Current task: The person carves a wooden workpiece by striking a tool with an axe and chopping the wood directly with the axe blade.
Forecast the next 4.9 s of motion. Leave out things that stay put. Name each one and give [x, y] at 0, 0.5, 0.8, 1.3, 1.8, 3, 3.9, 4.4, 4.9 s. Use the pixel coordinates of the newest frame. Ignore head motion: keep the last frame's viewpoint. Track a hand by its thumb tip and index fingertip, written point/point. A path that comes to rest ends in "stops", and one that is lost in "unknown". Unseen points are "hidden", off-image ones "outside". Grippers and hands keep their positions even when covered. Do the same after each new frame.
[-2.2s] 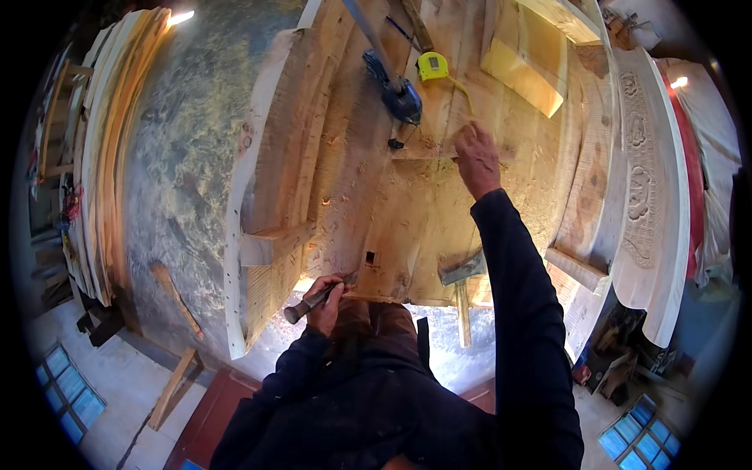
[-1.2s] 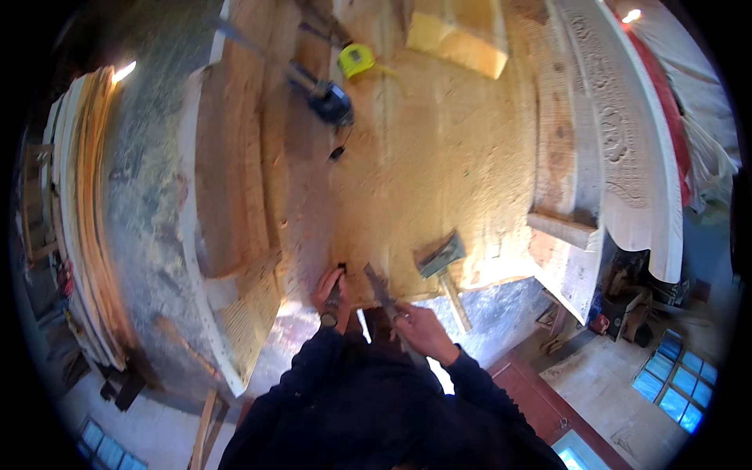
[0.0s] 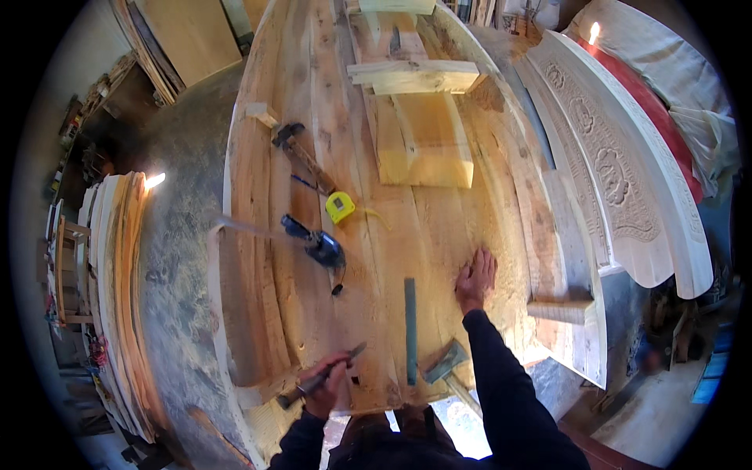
chisel with round handle: [322, 376] [318, 130] [313, 102] [320, 95] [324, 95] [346, 438] [324, 434] [318, 459] [320, 400]
wooden-handled axe: [451, 376] [451, 376] [451, 376] [451, 376] [451, 376] [451, 376] [450, 380] [441, 388] [459, 465]
left hand: [340, 363]/[343, 356] [325, 123]/[330, 118] [323, 96]/[329, 92] [328, 89]/[333, 85] [329, 88]/[335, 85] [353, 442]/[349, 440] [334, 439]/[332, 442] [328, 447]/[329, 450] [322, 383]/[324, 391]
right hand: [468, 263]/[480, 248] [470, 271]/[483, 253] [471, 274]/[482, 255] [471, 275]/[483, 255] [471, 276]/[483, 256] [433, 288]/[433, 283] [466, 405]/[483, 394] [434, 400]/[439, 401] [452, 452]/[456, 452]

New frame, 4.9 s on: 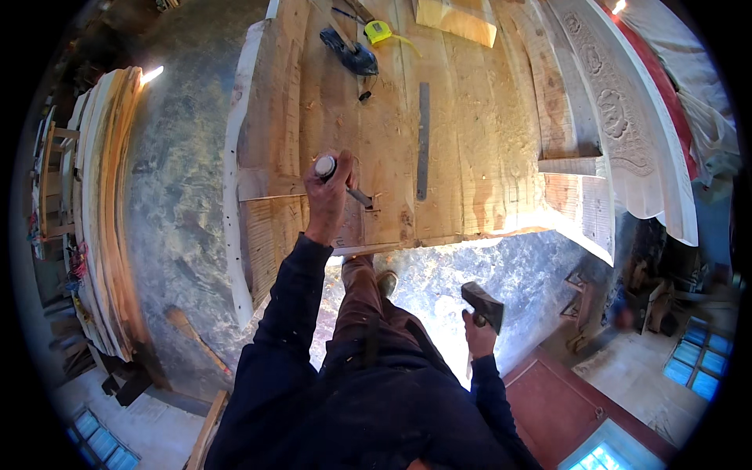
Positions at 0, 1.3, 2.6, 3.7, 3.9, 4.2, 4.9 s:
chisel with round handle: [341, 182] [369, 165] [367, 172] [371, 180] [370, 176] [368, 170] [373, 228]
wooden-handled axe: [481, 317] [448, 218] [449, 269] [461, 161] [390, 169] [494, 57] [453, 257]
left hand: [349, 155]/[348, 169] [392, 156]/[373, 170] [387, 163]/[376, 181] [390, 175]/[382, 183] [386, 172]/[386, 172] [387, 165]/[376, 177] [394, 214]/[384, 222]
right hand: [464, 314]/[467, 317] [427, 222]/[434, 234] [441, 280]/[443, 291] [409, 167]/[414, 163] [391, 186]/[402, 183] [463, 50]/[447, 71] [445, 274]/[445, 278]

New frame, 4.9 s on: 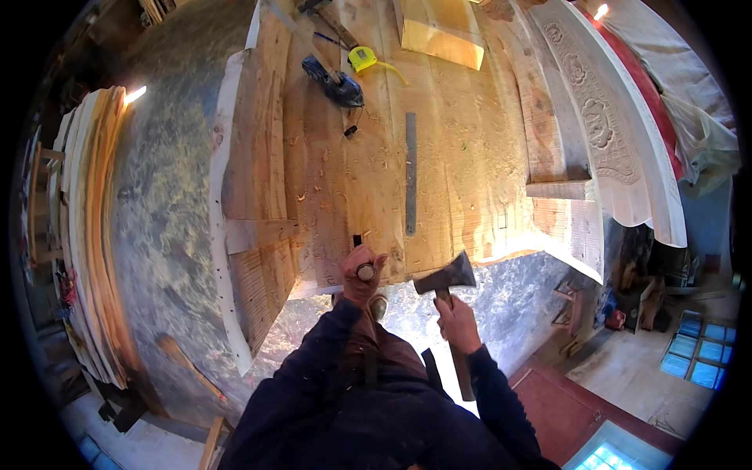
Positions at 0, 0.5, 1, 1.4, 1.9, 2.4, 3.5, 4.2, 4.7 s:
chisel with round handle: [364, 269] [355, 224] [355, 218] [357, 223] [360, 240] [359, 228] [364, 270] [346, 207] [357, 199]
wooden-handled axe: [445, 293] [430, 328] [435, 270] [429, 257] [438, 269] [396, 246] [418, 254] [438, 309] [432, 294]
left hand: [384, 254]/[375, 263] [376, 211]/[363, 225] [377, 208]/[363, 224] [379, 212]/[363, 228] [382, 233]/[365, 242] [383, 232]/[381, 228] [388, 259]/[373, 265] [366, 190]/[357, 210] [377, 183]/[369, 200]
right hand: [437, 307]/[438, 310] [425, 335]/[429, 342] [428, 284]/[435, 287] [420, 275]/[427, 275] [420, 283]/[427, 276] [392, 268]/[402, 257] [410, 267]/[415, 264] [430, 319]/[432, 331] [425, 312]/[423, 310]

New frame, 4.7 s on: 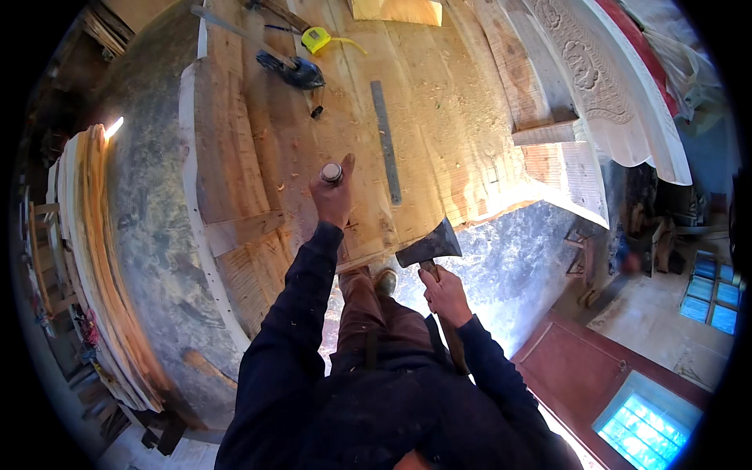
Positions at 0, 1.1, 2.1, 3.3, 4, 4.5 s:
chisel with round handle: [333, 177] [329, 171] [354, 217] [360, 244] [336, 210] [327, 194]
wooden-handled axe: [429, 261] [316, 103] [387, 217] [447, 300] [434, 291] [413, 258]
left hand: [349, 157]/[345, 176] [344, 166]/[343, 165] [369, 205]/[361, 210] [372, 218]/[364, 227] [342, 187]/[344, 204] [349, 183]/[340, 194]
right hand: [424, 281]/[422, 279] [314, 136]/[337, 139] [380, 233]/[393, 228] [441, 308]/[447, 313] [426, 309]/[435, 307] [410, 277]/[420, 274]

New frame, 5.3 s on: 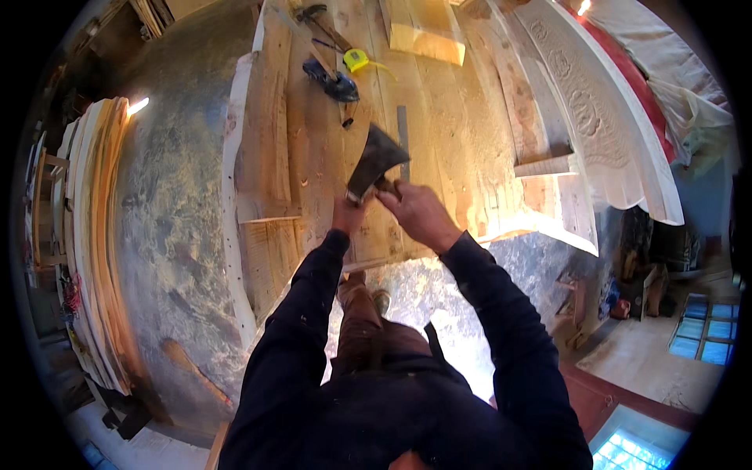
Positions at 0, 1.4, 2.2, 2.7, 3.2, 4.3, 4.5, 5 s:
wooden-handled axe: [380, 176] [449, 303] [411, 233] [379, 214] [480, 116] [458, 277] [463, 308] [448, 298]
left hand: [372, 192]/[368, 191] [350, 171]/[344, 182] [369, 192]/[360, 205] [366, 206]/[367, 197] [372, 191]/[361, 201] [355, 146]/[347, 159] [373, 154]/[356, 166] [344, 168]/[338, 183]
right hand: [380, 192]/[394, 197] [443, 310]/[444, 321] [399, 245]/[405, 241] [380, 229]/[389, 225] [432, 125]/[427, 130] [449, 287]/[454, 290] [456, 313]/[455, 324] [442, 310]/[442, 312]

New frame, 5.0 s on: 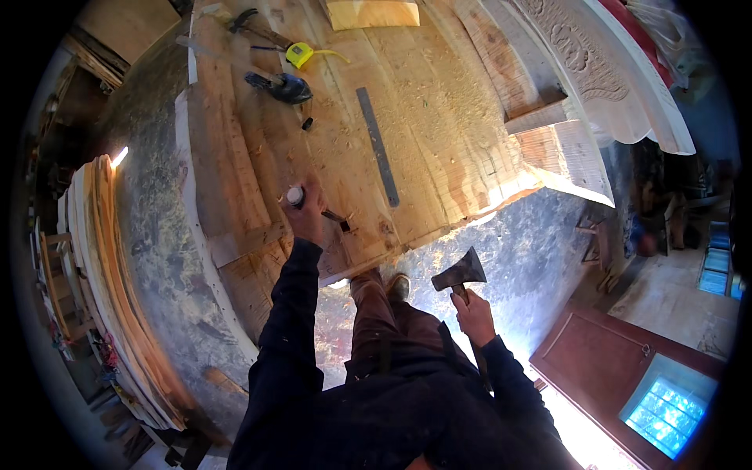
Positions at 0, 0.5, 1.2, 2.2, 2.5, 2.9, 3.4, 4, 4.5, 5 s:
chisel with round handle: [313, 206] [325, 206] [332, 203] [324, 206] [312, 228] [313, 210] [335, 219] [331, 211] [325, 189] [312, 191]
wooden-handled axe: [459, 284] [391, 234] [381, 121] [484, 290] [476, 294] [454, 292] [421, 280] [360, 200] [440, 246] [478, 298]
left hand: [312, 177]/[311, 194] [345, 196]/[342, 205] [354, 192]/[344, 205] [340, 168]/[330, 182] [324, 197]/[319, 211] [307, 180]/[308, 198] [352, 206]/[347, 216] [342, 207]/[343, 199] [335, 166]/[332, 181] [317, 141]/[308, 165]
right hand: [454, 299]/[456, 300] [382, 255]/[389, 242] [336, 155]/[343, 172] [477, 296]/[476, 307] [469, 301]/[469, 312] [450, 303]/[456, 311] [408, 295]/[413, 281] [335, 244]/[344, 225] [434, 261]/[440, 258] [471, 305]/[474, 315]

